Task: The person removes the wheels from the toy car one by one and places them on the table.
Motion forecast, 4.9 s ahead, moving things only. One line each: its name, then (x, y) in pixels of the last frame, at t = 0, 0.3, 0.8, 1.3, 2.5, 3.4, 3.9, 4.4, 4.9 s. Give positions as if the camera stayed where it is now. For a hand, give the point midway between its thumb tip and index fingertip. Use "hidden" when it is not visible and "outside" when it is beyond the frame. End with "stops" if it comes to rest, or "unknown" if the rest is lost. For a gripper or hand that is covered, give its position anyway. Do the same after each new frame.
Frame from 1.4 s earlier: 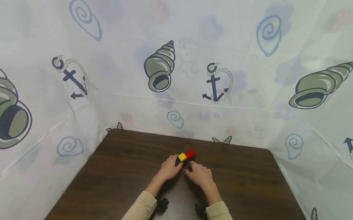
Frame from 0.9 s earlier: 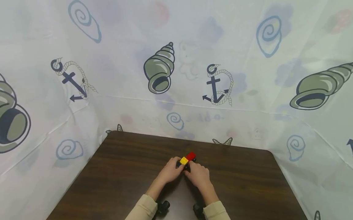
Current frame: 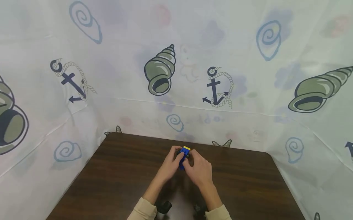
red, yellow and blue toy car: (185, 156) (185, 158) (184, 148) (177, 146) (178, 149) (171, 153) (177, 152) (177, 150) (184, 152)
black toy wheel: hidden hidden hidden hidden hidden (180, 147) (194, 152) (200, 153) (209, 159)
black toy wheel: hidden hidden hidden hidden hidden hidden (185, 156) (186, 155) (192, 157)
left hand: (179, 150) (182, 149) (183, 146) (173, 144) (172, 144) (164, 146) (171, 144) (173, 144) (182, 148)
right hand: (183, 158) (185, 155) (186, 148) (177, 148) (178, 150) (173, 146) (188, 146) (195, 150) (206, 157)

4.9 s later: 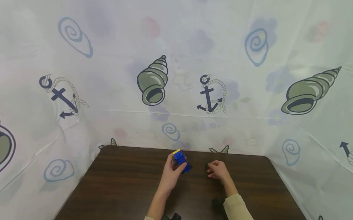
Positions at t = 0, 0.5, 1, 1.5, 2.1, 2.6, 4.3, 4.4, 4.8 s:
red, yellow and blue toy car: (181, 161) (179, 159) (182, 161) (185, 164) (179, 162) (174, 164) (177, 167) (175, 167) (173, 166)
black toy wheel: (190, 166) (189, 160) (193, 164) hidden hidden (184, 174) hidden hidden hidden
black toy wheel: hidden hidden hidden hidden (171, 158) (164, 161) (170, 163) (166, 161) (163, 161)
left hand: (179, 157) (175, 155) (178, 156) (180, 157) (177, 156) (169, 158) (171, 159) (170, 160) (167, 159)
right hand: (204, 165) (205, 166) (205, 163) (189, 161) (184, 166) (178, 171) (179, 172) unknown

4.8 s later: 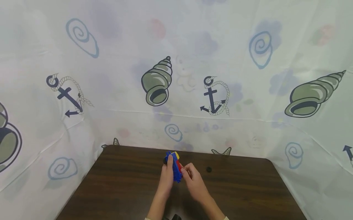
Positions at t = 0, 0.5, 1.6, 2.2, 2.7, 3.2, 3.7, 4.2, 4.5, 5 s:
red, yellow and blue toy car: (175, 166) (174, 166) (178, 166) (177, 166) (176, 166) (178, 167) (182, 170) (181, 169) (179, 167) (185, 163)
black toy wheel: hidden (193, 174) (219, 171) stops
black toy wheel: (165, 161) (164, 160) hidden hidden (167, 161) (171, 161) (175, 160) (179, 159) (176, 157) hidden
left hand: (170, 159) (168, 159) (174, 159) (174, 160) (176, 163) (176, 163) (177, 164) (176, 161) (172, 159) (181, 160)
right hand: (178, 170) (184, 171) (215, 167) (215, 169) (214, 168) (214, 168) (217, 167) (214, 170) (204, 168) (187, 162)

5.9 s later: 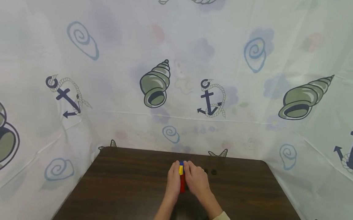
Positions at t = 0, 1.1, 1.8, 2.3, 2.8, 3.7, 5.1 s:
red, yellow and blue toy car: (182, 175) (178, 176) (173, 179) (174, 177) (176, 178) (171, 180) (175, 179)
left hand: (176, 164) (169, 165) (168, 167) (167, 165) (169, 166) (167, 167) (171, 167)
right hand: (180, 167) (176, 168) (173, 171) (172, 168) (176, 170) (173, 172) (207, 172)

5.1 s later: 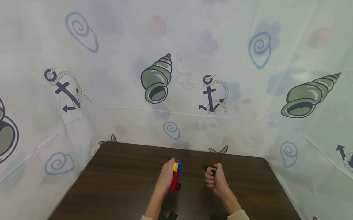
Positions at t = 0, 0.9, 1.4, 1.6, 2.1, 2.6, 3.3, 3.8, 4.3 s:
red, yellow and blue toy car: (176, 176) (177, 178) (178, 179) (178, 179) (181, 184) (180, 190) (171, 172) (167, 169) (164, 170)
black toy wheel: (213, 172) (225, 170) (222, 169) stops
left hand: (172, 163) (176, 165) (177, 166) (177, 166) (182, 168) (186, 175) (163, 158) (158, 156) (157, 156)
right hand: (207, 169) (221, 168) (219, 167) (218, 167) (222, 166) (221, 169) (181, 173) (166, 176) (166, 178)

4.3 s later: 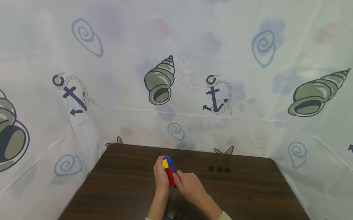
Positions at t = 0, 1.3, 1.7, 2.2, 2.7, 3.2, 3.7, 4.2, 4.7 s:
red, yellow and blue toy car: (169, 171) (176, 174) (187, 173) (182, 174) (172, 182) (178, 185) (177, 178) (189, 171) (188, 164)
black toy wheel: hidden (192, 176) (211, 172) (236, 170) stops
left hand: (161, 157) (170, 160) (174, 160) (170, 164) (159, 170) (168, 175) (170, 173) (182, 167) (181, 162)
right hand: (171, 179) (187, 176) (206, 171) (231, 169) (233, 170) (232, 169) (229, 164) (195, 167) (190, 164)

